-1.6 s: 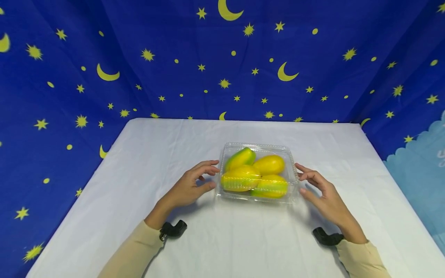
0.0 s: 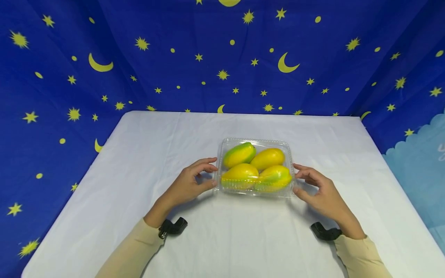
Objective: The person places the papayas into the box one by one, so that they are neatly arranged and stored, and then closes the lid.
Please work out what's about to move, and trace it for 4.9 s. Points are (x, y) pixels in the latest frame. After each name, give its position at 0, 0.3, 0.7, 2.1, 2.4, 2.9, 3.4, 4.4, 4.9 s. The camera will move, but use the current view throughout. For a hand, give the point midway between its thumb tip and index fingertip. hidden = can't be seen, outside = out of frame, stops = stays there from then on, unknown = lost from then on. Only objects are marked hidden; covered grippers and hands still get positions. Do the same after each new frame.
right hand: (293, 184) (293, 185) (292, 185) (292, 185) (291, 185) (291, 185) (292, 183) (297, 174) (292, 180)

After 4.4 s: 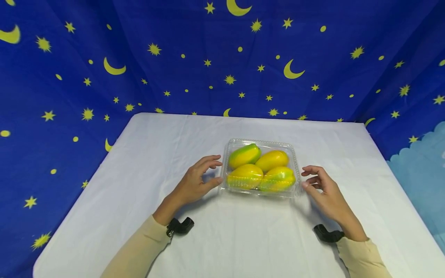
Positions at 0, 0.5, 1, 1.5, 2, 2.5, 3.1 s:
right hand: (301, 176) (296, 182) stops

